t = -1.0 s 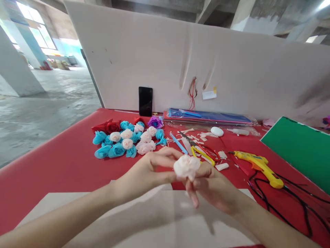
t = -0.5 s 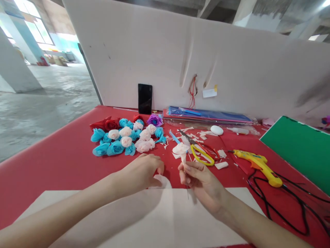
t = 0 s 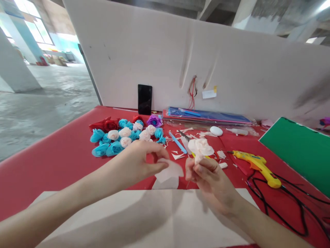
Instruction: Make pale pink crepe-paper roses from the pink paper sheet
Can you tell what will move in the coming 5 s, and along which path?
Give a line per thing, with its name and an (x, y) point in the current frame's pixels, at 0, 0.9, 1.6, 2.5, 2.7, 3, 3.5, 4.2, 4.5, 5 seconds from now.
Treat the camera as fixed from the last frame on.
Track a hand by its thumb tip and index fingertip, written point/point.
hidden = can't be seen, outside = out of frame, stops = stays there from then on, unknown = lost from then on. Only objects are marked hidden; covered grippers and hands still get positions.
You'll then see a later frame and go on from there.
partly made pale pink rose on wire stem: (201, 148) (200, 164) (228, 193) (200, 161) (196, 167) (188, 182) (188, 189) (171, 161) (168, 155) (173, 163)
pale pink crepe-paper petal: (168, 172) (180, 209) (184, 202) (177, 160) (174, 161) (174, 177) (179, 180) (178, 162) (182, 164) (187, 174)
left hand: (169, 161)/(167, 165) (176, 191)/(187, 169) (174, 176)/(180, 176) (186, 168)/(191, 156) (182, 168)/(200, 165) unknown
right hand: (194, 165)/(193, 164) (190, 174)/(182, 172) (197, 183)/(196, 187) (186, 165)/(182, 161) (182, 170)/(180, 165) (176, 180)/(174, 175) (176, 183)/(174, 180) (174, 179)/(174, 170) (186, 169)/(195, 168) (181, 182)/(171, 186)

